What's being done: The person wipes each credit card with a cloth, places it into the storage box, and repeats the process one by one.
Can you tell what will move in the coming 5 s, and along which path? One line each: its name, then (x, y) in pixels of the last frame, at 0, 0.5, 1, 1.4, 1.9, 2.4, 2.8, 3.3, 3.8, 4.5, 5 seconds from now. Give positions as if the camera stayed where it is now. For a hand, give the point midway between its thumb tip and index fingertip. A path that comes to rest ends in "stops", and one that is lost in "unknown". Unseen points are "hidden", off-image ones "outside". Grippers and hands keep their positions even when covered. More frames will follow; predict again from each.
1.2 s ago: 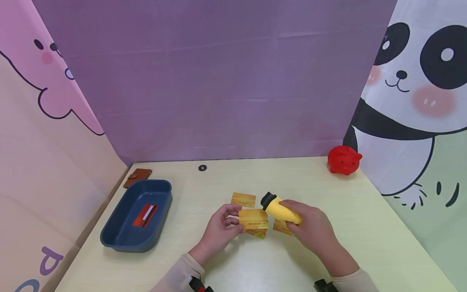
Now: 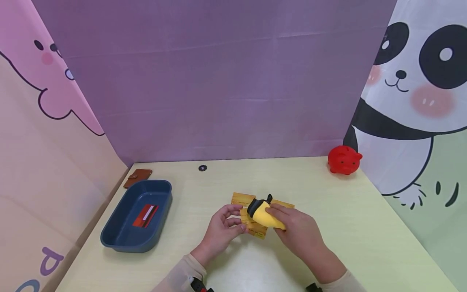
yellow spray bottle with black cap: (266, 216) (263, 217) (267, 217) (261, 220) (267, 216) (265, 217) (264, 220) (270, 214) (278, 211) (282, 209) (282, 210)
gold credit card: (250, 221) (247, 221) (248, 217) (248, 224) (249, 219) (249, 221) (248, 222) (250, 216) (250, 215) (249, 213) (244, 213)
left hand: (253, 214) (253, 214) (251, 213) (252, 214) (252, 214) (253, 214) (254, 214) (251, 214) (249, 214) (248, 214) (242, 209)
right hand: (278, 216) (277, 217) (279, 217) (274, 219) (279, 217) (277, 218) (275, 219) (280, 216) (286, 211) stops

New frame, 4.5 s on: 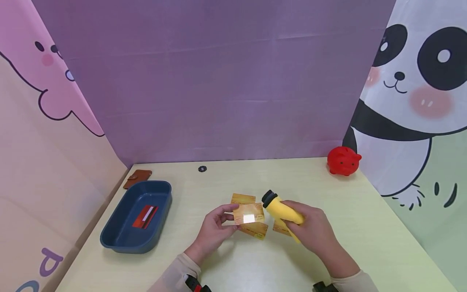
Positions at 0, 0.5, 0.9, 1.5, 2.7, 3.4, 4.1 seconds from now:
yellow spray bottle with black cap: (282, 210) (281, 211) (281, 211) (281, 210) (277, 212) (267, 218) (261, 223)
gold credit card: (249, 213) (243, 213) (242, 215) (241, 214) (248, 215) (249, 216) (245, 224)
left hand: (247, 215) (241, 210) (240, 209) (238, 203) (246, 210) (249, 213) (252, 215)
right hand: (290, 209) (288, 210) (289, 210) (289, 210) (285, 211) (277, 218) (272, 222)

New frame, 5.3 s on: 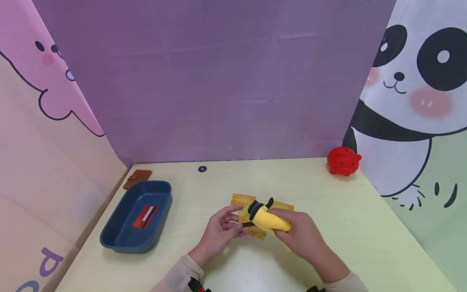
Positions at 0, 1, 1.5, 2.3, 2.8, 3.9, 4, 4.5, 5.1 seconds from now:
yellow spray bottle with black cap: (268, 219) (277, 213) (285, 209) (299, 203) (314, 202) (318, 204) stops
gold credit card: (249, 219) (250, 215) (247, 211) (221, 193) (192, 181) (137, 181) (136, 182) (138, 197) (145, 217)
left hand: (251, 214) (248, 212) (245, 209) (219, 194) (192, 186) (141, 187) (139, 188) (144, 195) (149, 199)
right hand: (277, 218) (287, 211) (294, 207) (307, 201) (320, 199) stops

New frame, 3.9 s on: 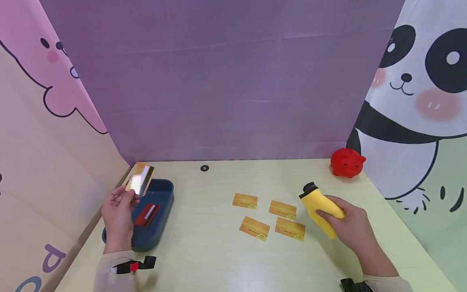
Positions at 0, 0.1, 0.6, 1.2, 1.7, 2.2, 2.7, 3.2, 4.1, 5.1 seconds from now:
gold credit card: (140, 179) (139, 181) (141, 195) (147, 216) stops
left hand: (144, 186) (141, 187) (146, 194) (152, 198) (150, 194) (161, 186) (192, 187) (223, 197) (252, 212) (260, 222)

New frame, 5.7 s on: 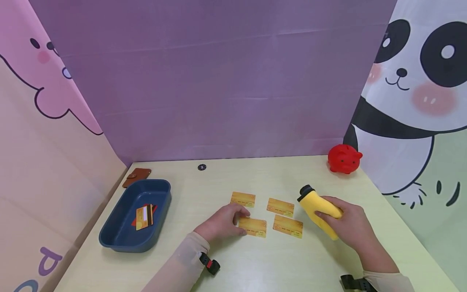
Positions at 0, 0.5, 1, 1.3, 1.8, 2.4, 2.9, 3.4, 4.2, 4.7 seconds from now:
yellow spray bottle with black cap: (319, 207) (318, 207) (314, 209) (311, 210) (305, 212) (300, 207) (295, 201) (280, 205) (265, 212) (264, 213)
gold credit card: (252, 227) (248, 222) (245, 217) (241, 213) (240, 212) (243, 213) (245, 213) (248, 215) stops
left hand: (256, 221) (253, 219) (250, 210) (244, 209) (241, 207) (239, 207) (242, 208) (245, 210) stops
right hand: (323, 203) (322, 204) (319, 205) (316, 206) (309, 208) (306, 204) (301, 199) (287, 204) (276, 212) (276, 212)

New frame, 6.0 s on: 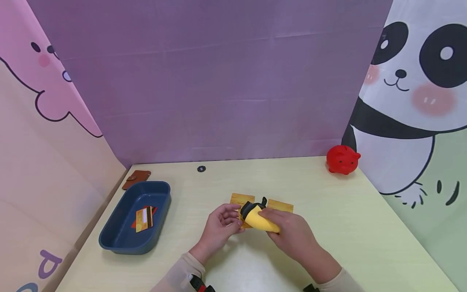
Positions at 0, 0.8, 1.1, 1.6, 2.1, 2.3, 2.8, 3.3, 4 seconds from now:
yellow spray bottle with black cap: (259, 218) (261, 217) (259, 219) (261, 219) (261, 221) (264, 217) (274, 211) (277, 210) (281, 210)
gold credit card: (244, 221) (245, 220) (246, 225) (246, 225) (246, 226) (248, 221) (249, 215) (248, 214) (245, 212)
right hand: (271, 218) (272, 216) (271, 219) (271, 219) (270, 220) (274, 217) (282, 210) (285, 209) (288, 208)

